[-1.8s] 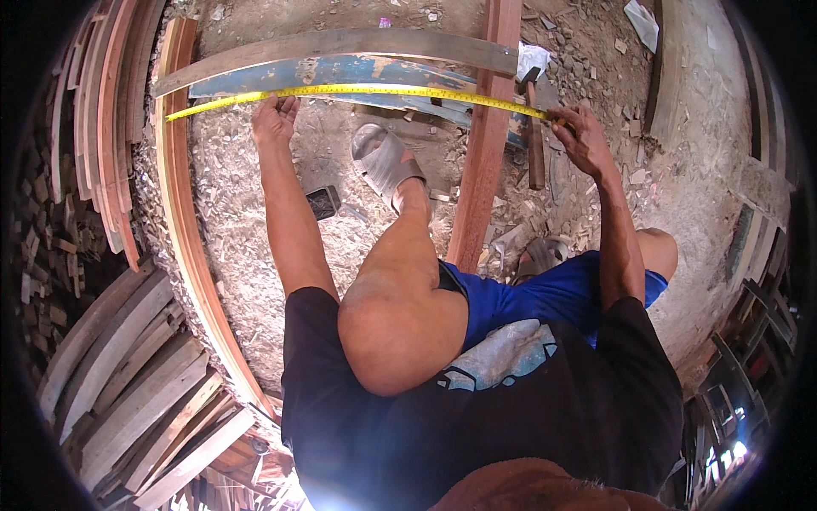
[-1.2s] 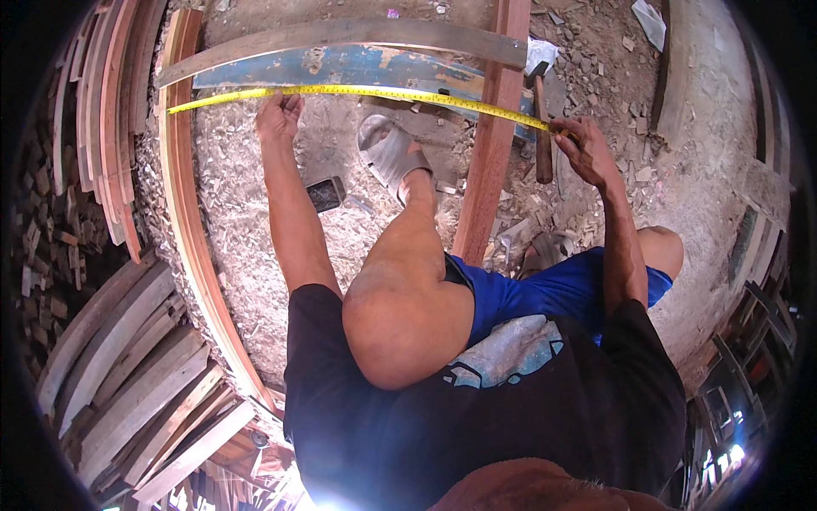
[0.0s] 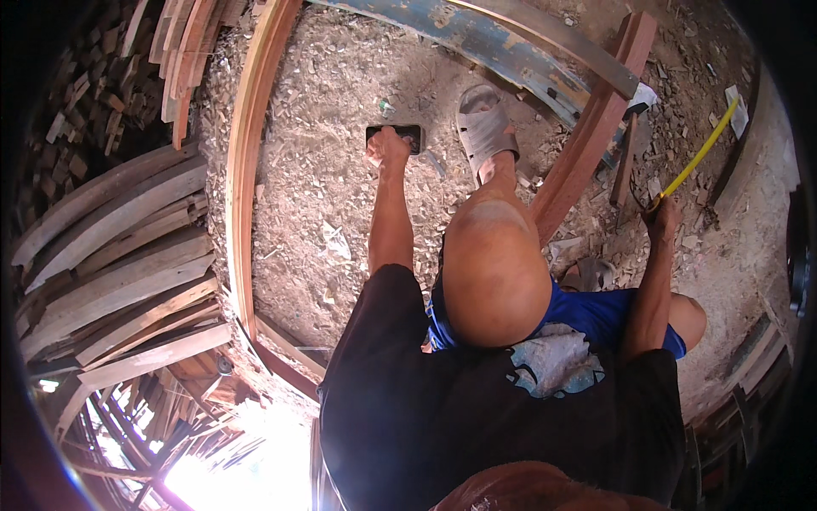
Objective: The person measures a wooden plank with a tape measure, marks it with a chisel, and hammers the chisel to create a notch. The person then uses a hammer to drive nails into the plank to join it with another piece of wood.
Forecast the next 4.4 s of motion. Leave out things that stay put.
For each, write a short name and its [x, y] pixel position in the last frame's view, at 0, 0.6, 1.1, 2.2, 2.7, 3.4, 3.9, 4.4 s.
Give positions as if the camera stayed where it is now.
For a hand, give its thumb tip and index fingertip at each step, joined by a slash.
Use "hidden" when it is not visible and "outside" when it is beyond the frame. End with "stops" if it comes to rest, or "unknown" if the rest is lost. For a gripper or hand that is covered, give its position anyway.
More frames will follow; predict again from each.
yellow tape measure: [655, 206] [633, 206] hidden hidden hidden hidden hidden hidden
wooden-handled hammer: [628, 151] [628, 151] [631, 149] [634, 142] [640, 142] [641, 140] [643, 143] [646, 158]
left hand: [408, 139]/[393, 139] [397, 137]/[395, 132] [395, 113]/[397, 109] [400, 140]/[394, 139] [381, 131]/[375, 136] [400, 136]/[391, 136] [405, 138]/[403, 135] [389, 144]/[390, 145]
right hand: [665, 193]/[656, 191] [638, 192]/[650, 193] [623, 163]/[626, 163] [618, 167]/[619, 172] [625, 168]/[626, 173] [622, 170]/[623, 176] [631, 171]/[630, 175] [641, 172]/[632, 177]

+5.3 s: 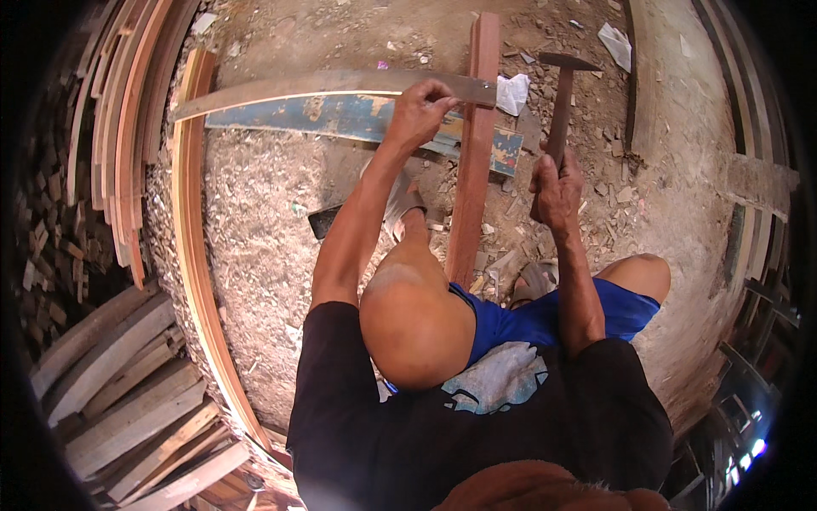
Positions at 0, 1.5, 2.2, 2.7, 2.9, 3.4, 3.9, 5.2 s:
wooden-handled hammer: [560, 118] [524, 106] [541, 100] [535, 127] [535, 124] [512, 108] [521, 107] [547, 106]
small metal nail: [449, 100] [471, 87] [472, 83] [482, 82] [480, 83] [477, 85] [477, 83] [486, 80]
left hand: [452, 101]/[447, 97] [463, 97]/[466, 91] [464, 97]/[465, 91] [473, 88]/[468, 82] [469, 85]/[462, 78] [472, 90]/[469, 85] [471, 94]/[473, 84] [476, 89]/[473, 84]
right hand: [543, 155]/[539, 149] [527, 156]/[539, 118] [535, 146]/[559, 104] [533, 164]/[545, 132] [535, 165]/[547, 131] [522, 150]/[529, 110] [529, 153]/[538, 116] [543, 149]/[556, 116]

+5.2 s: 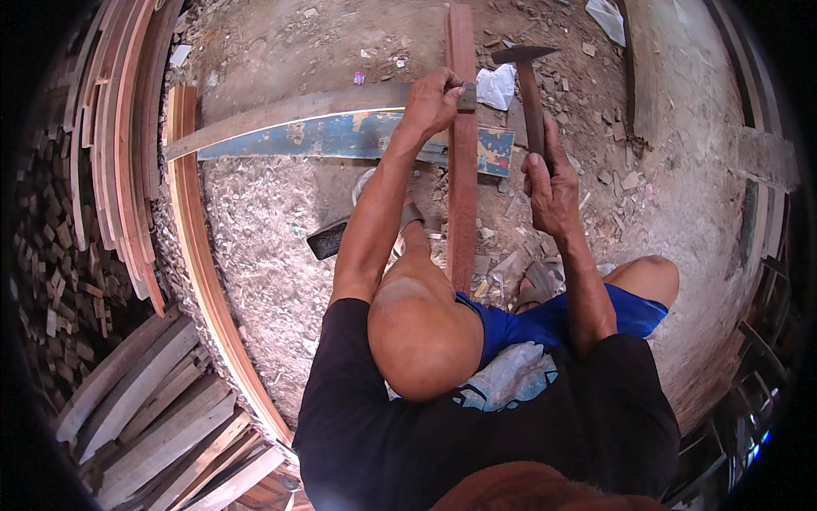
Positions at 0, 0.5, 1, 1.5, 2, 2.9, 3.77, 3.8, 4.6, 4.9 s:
wooden-handled hammer: [532, 106] [523, 103] [498, 106] [502, 105] [518, 122] [583, 111] [506, 124] [511, 125] [539, 97] [511, 107]
left hand: [459, 90]/[455, 85] [459, 96]/[457, 89] [461, 100]/[459, 92] [461, 102]/[458, 95] [436, 69]/[428, 61] [432, 73]/[420, 85] [435, 76]/[423, 86] [433, 76]/[421, 87] [429, 73]/[418, 84] [427, 66]/[415, 78]
right hand: [532, 155]/[544, 116] [527, 157]/[538, 118] [517, 159]/[518, 118] [521, 158]/[522, 114] [528, 168]/[533, 140] [539, 157]/[544, 147] [528, 165]/[539, 157] [524, 164]/[536, 158] [528, 150]/[539, 146] [518, 142]/[529, 141]

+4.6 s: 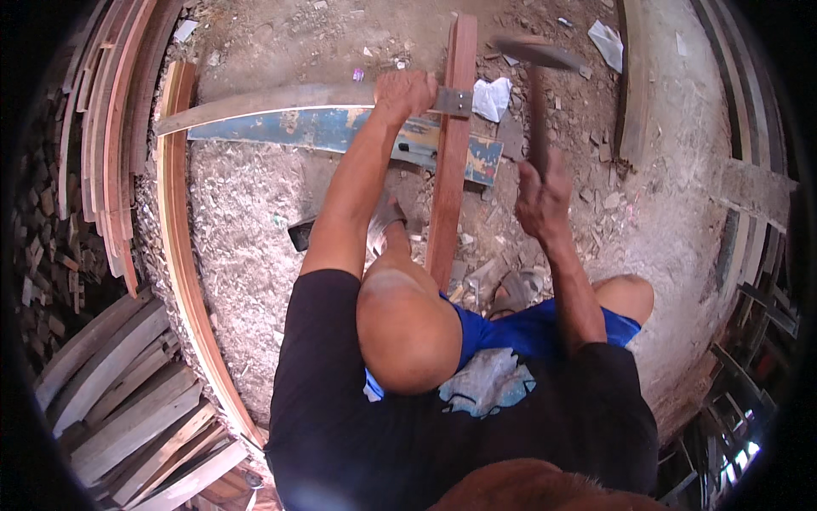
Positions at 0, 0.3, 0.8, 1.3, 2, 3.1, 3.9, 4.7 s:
wooden-handled hammer: [539, 112] [509, 119] [606, 128] [516, 129] [547, 158] [429, 64] stops
small black nail tray: [303, 235] [303, 235] [303, 235] [303, 235] hidden [311, 229] [267, 227] [270, 225]
left hand: [434, 77]/[421, 86] [433, 70]/[419, 80] [433, 76]/[420, 85] [442, 74]/[427, 84] [418, 94]/[415, 66] [299, 232]/[290, 236] [285, 239]/[286, 247] [294, 240]/[290, 233]
right hand: [522, 161]/[532, 159] [512, 153]/[522, 153] [534, 166]/[540, 161] [519, 174]/[531, 167] [531, 179]/[530, 182] [434, 91]/[445, 79] [434, 86]/[449, 70] [433, 89]/[447, 77]

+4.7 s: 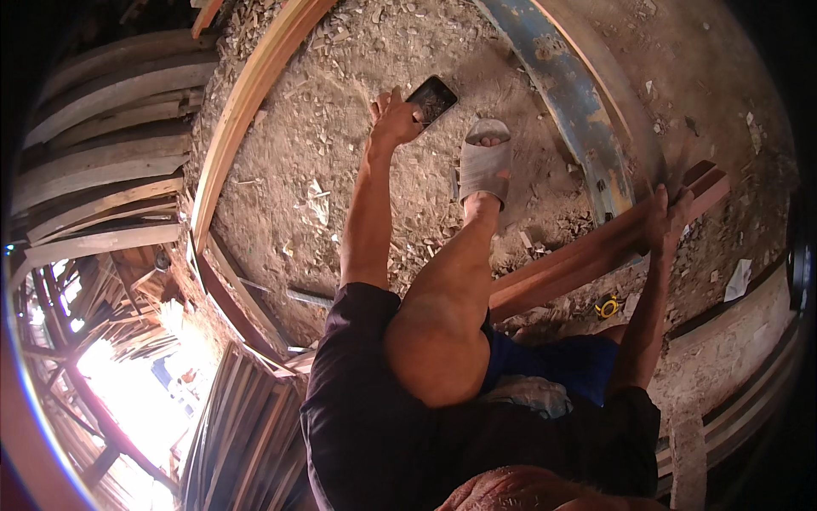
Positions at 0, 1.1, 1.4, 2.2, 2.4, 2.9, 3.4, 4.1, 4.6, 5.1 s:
wooden-handled hammer: [679, 166] [679, 164] [680, 164] [680, 162] [682, 163] [663, 158] [672, 182] outside outside outside
small metal nail: hidden hidden [403, 109] [410, 116] [408, 109] [427, 45] outside hidden hidden hidden
left hand: [417, 128]/[418, 118] [422, 114]/[419, 110] [409, 108]/[408, 111] [417, 115]/[416, 117] [411, 109]/[411, 111] [448, 43]/[445, 45] outside outside outside outside
right hand: [664, 185]/[674, 186] [664, 185]/[674, 185] [664, 186]/[674, 184] [662, 183]/[674, 183] [662, 185]/[675, 184] [650, 179]/[663, 177] [655, 199]/[668, 192] [567, 20]/[585, 11] outside outside

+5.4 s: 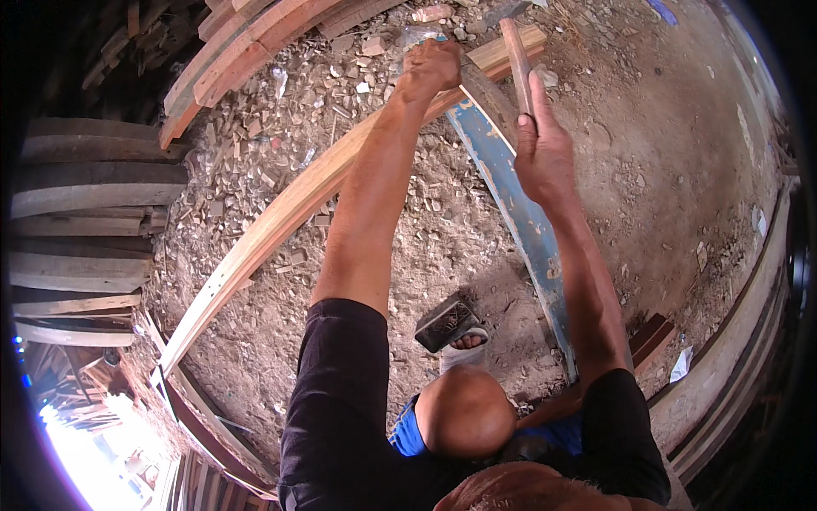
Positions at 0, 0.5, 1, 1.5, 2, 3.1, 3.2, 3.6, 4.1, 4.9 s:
wooden-handled hammer: [520, 66] [521, 89] [540, 165] [544, 120] [496, 69] [562, 140] [564, 139] [564, 139] [565, 130] [513, 71]
left hand: [449, 65]/[449, 58] [445, 68]/[451, 62] [456, 63]/[457, 60] [459, 63]/[451, 56] [461, 66]/[446, 54] [406, 72]/[412, 73] [394, 70]/[396, 69] [446, 47]/[441, 45] [454, 53]/[450, 51] [456, 57]/[452, 54]
right hand: [519, 121]/[528, 76] [535, 133]/[536, 93] [539, 203]/[549, 172] [546, 177]/[561, 132] [511, 122]/[514, 79] [562, 190]/[573, 152] [562, 192]/[574, 154] [562, 193]/[575, 154] [564, 181]/[574, 143] [526, 118]/[528, 74]

